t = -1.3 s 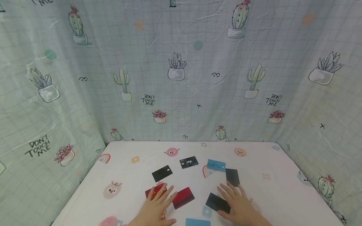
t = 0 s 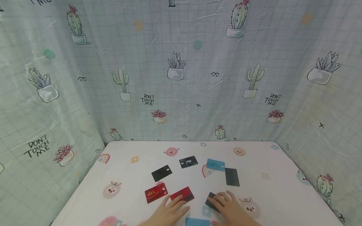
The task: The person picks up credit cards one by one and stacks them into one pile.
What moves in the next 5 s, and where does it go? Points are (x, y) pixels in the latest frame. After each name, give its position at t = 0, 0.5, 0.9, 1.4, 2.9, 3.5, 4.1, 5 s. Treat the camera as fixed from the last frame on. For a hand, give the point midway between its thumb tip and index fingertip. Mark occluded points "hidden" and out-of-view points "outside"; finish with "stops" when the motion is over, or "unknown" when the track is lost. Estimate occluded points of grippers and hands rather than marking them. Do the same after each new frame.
left hand: (187, 223) (190, 225) outside outside outside stops
right hand: (208, 211) (208, 218) (205, 225) stops

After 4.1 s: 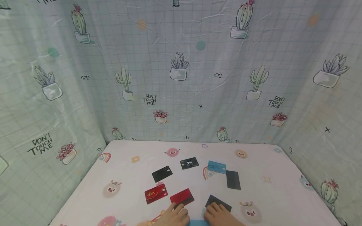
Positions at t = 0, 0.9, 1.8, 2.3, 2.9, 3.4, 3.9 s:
light blue card with magnetic stripe: (198, 224) (198, 224) (198, 221) (197, 218) (198, 211) (199, 203) (201, 192)
left hand: outside outside (189, 225) (191, 222) (189, 212) (190, 204) (193, 193)
right hand: outside outside (202, 224) (202, 222) (202, 213) (205, 206) (208, 196)

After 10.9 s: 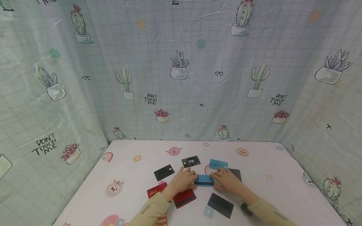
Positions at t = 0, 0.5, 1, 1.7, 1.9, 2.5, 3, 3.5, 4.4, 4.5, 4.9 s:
left hand: (197, 182) (198, 184) (203, 190) (208, 201) (208, 204) (211, 211) (214, 210) (215, 207) stops
right hand: (211, 182) (214, 184) (218, 190) (221, 197) (221, 200) (225, 206) (226, 210) (223, 212) stops

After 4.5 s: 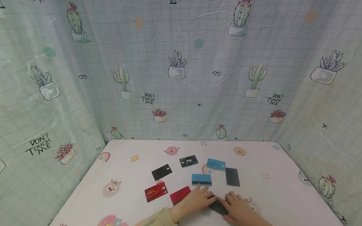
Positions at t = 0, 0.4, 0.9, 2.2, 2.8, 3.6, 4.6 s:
black card with magnetic stripe: (218, 205) (218, 205) (219, 205) (217, 201) (215, 199) (210, 196) (203, 192)
left hand: (212, 205) (212, 204) (212, 205) (212, 201) (209, 200) (204, 199) (197, 194)
right hand: (218, 211) (219, 211) (221, 210) (219, 204) (218, 202) (215, 199) (208, 194)

